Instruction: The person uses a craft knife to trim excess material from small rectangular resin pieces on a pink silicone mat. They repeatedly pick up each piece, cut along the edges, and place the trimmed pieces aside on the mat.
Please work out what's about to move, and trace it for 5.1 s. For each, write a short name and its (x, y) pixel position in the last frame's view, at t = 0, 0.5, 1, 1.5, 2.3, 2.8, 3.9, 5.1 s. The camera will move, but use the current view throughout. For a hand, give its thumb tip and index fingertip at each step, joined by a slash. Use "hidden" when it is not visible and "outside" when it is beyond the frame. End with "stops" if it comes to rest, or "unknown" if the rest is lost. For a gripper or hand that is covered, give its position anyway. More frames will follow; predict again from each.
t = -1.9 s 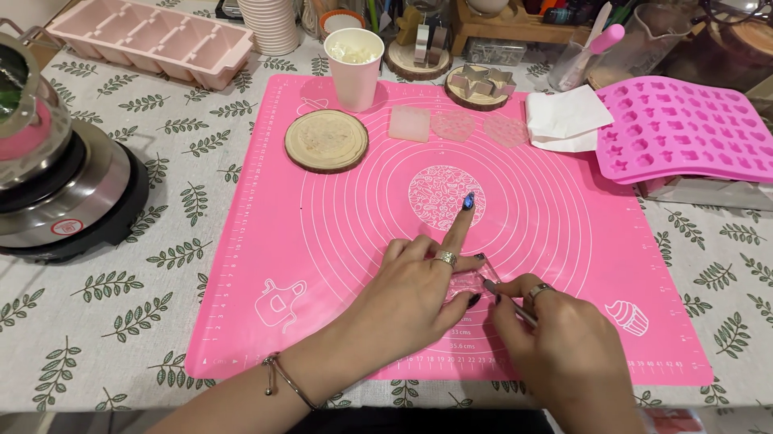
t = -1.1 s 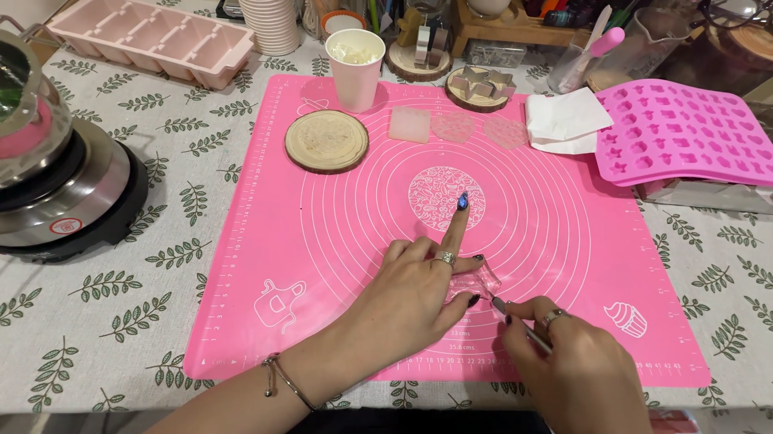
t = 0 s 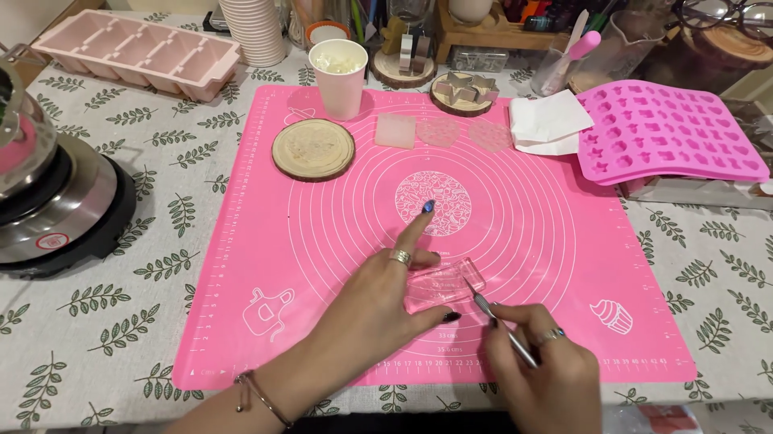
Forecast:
silver craft knife: (504, 329) (477, 307) (480, 315) (484, 318) (489, 344) (521, 346) (496, 327) (472, 331)
left hand: (448, 317)/(423, 208) (441, 309)/(420, 211) (442, 313)/(451, 221) (442, 311)/(440, 220) (441, 311)/(429, 214) (451, 324)/(438, 217) (439, 341)/(408, 248) (432, 336)/(450, 265)
right hand: (496, 328)/(502, 317) (463, 304)/(475, 293) (459, 303)/(474, 299) (468, 311)/(483, 302) (477, 341)/(484, 322) (517, 343)/(519, 332) (494, 332)/(493, 317) (460, 330)/(469, 317)

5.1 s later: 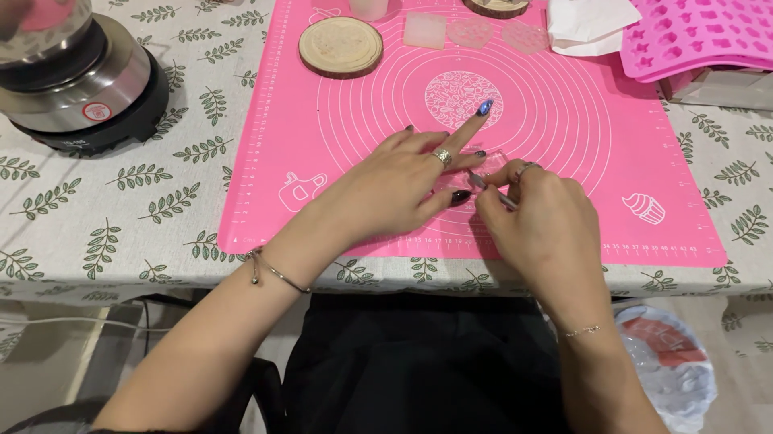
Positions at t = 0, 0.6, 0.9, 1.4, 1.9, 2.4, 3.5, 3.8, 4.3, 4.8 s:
silver craft knife: (499, 195) (504, 207) (506, 222) (501, 233) (512, 209) (481, 194) (494, 211) (497, 219) (495, 235) (508, 232)
left hand: (460, 193)/(482, 125) (450, 200)/(471, 139) (450, 199)/(471, 135) (454, 198)/(481, 151) (450, 200)/(422, 79) (445, 199)/(421, 85) (444, 200)/(465, 141) (443, 197)/(460, 126) (449, 200)/(454, 100) (443, 202)/(417, 74)
right hand: (487, 193)/(496, 185) (496, 204)/(505, 201) (495, 219)/(504, 213) (490, 227)/(500, 219) (513, 210)/(512, 199) (472, 187)/(481, 180) (477, 208)/(494, 205) (482, 216)/(502, 214) (482, 233)/(497, 224) (507, 230)/(507, 220)

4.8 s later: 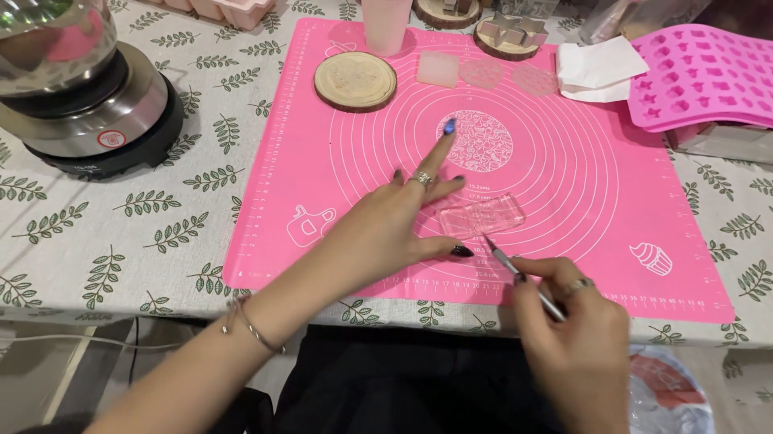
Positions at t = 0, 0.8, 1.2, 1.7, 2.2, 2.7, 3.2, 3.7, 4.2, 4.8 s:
silver craft knife: (527, 282) (486, 247) (486, 249) (495, 254) (494, 265) (492, 262) (494, 275) (497, 282) (629, 210) (585, 180)
clear rectangular slab: (482, 217) (482, 217) (482, 217) (482, 217) (482, 217) (482, 217) (482, 217) (482, 217) (482, 217) (504, 206)
left hand: (463, 249)/(444, 125) (449, 240)/(424, 137) (456, 240)/(475, 134) (454, 240)/(457, 141) (444, 265)/(465, 137) (468, 213)/(466, 121) (462, 212)/(455, 110) (464, 211)/(455, 116) (479, 176)/(482, 130) (537, 224)/(515, 140)
right hand: (526, 281)/(525, 269) (476, 241)/(485, 238) (474, 243)/(481, 236) (479, 248)/(493, 245) (476, 259)/(495, 256) (476, 257)/(491, 255) (477, 271)/(494, 260) (484, 277)/(494, 265) (640, 218)/(622, 203) (592, 189)/(570, 177)

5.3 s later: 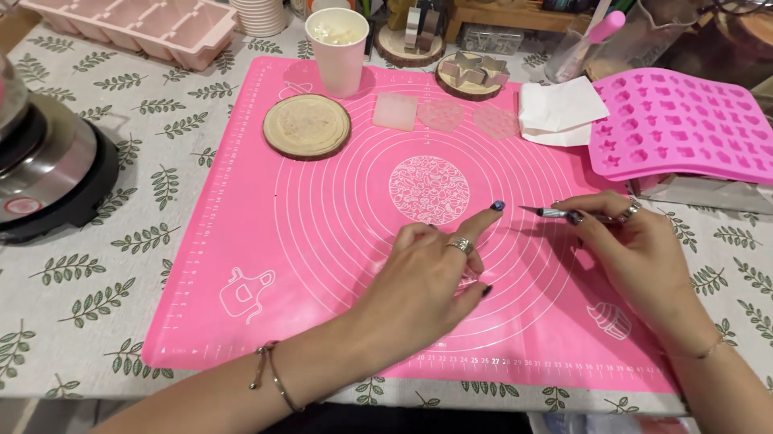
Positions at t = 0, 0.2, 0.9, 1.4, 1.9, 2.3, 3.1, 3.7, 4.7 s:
silver craft knife: (571, 215) (578, 215) (617, 206) (557, 219) (491, 228) (480, 232) (476, 236) stops
small clear strip: (472, 274) (468, 257) (458, 210) (454, 206) (442, 209) (440, 207) (442, 208) (441, 213) (446, 208)
left hand: (484, 289)/(493, 206) (481, 273)/(509, 211) (448, 209)/(435, 192) (446, 212)/(442, 147) (442, 227)/(424, 151) (440, 219)/(430, 171) (435, 221)/(424, 150) (436, 221)/(420, 153) (438, 217)/(425, 198)
right hand: (578, 220)/(561, 210) (587, 220)/(570, 210) (620, 218)/(606, 202) (558, 228)/(542, 214) (485, 241)/(492, 224) (474, 244)/(482, 229) (471, 244)/(480, 232) (469, 249)/(478, 234) (463, 243)/(472, 233)

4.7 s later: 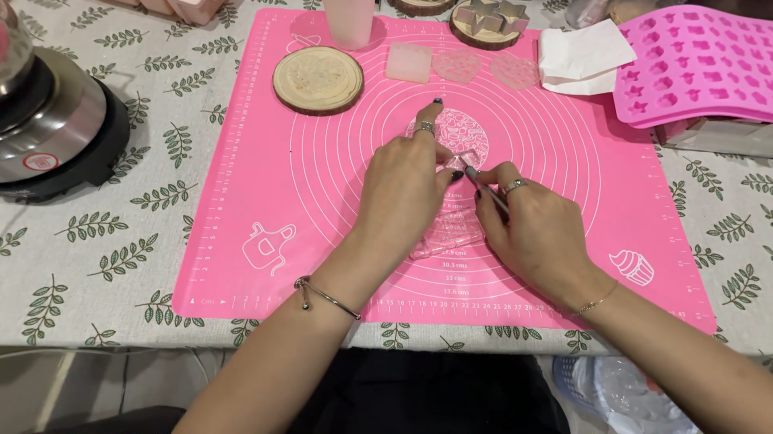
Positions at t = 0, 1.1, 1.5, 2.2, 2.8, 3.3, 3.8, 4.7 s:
silver craft knife: (489, 192) (548, 162) (538, 166) (520, 172) stops
left hand: (453, 170)/(440, 150) (437, 177)/(427, 100) (437, 159)/(440, 102) (393, 55)/(348, 2) outside outside outside (377, 225)/(366, 199)
right hand: (479, 195)/(488, 185) (545, 164)/(553, 151) (484, 178)/(474, 148) (484, 77)/(492, 66) outside outside outside (493, 150)/(488, 146)

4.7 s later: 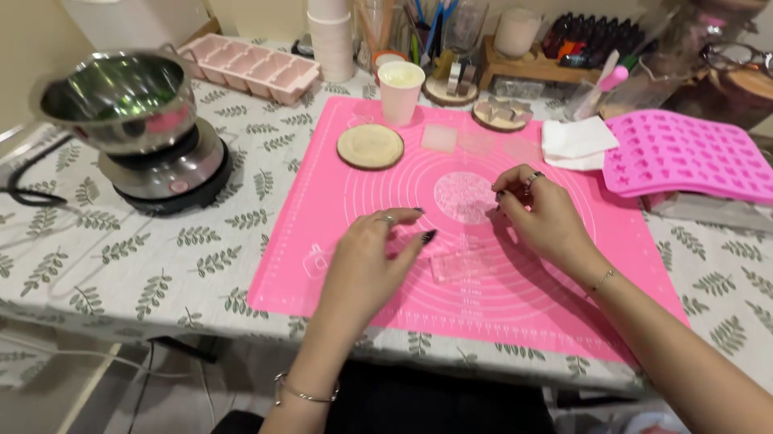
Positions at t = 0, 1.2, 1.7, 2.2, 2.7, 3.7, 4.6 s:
silver craft knife: (526, 215) (526, 215) (517, 213) (517, 197) (504, 171) (516, 194) (492, 212)
clear rectangular slab: (461, 265) (490, 265) (470, 267) (452, 268) stops
small clear strip: hidden (512, 255) (481, 242) (467, 185) (476, 187) (461, 195) (464, 191)
left hand: (417, 237)/(408, 221) (489, 274)/(481, 244) (481, 247)/(482, 218) (472, 188)/(473, 177) (470, 195)/(469, 179) (465, 201)/(458, 182) (463, 197)/(458, 186)
right hand: (504, 195)/(500, 192) (529, 282)/(515, 263) (532, 243)/(545, 237) (543, 207)/(545, 208) (524, 191)/(503, 182) (527, 202)/(516, 197) (491, 218)/(495, 208)

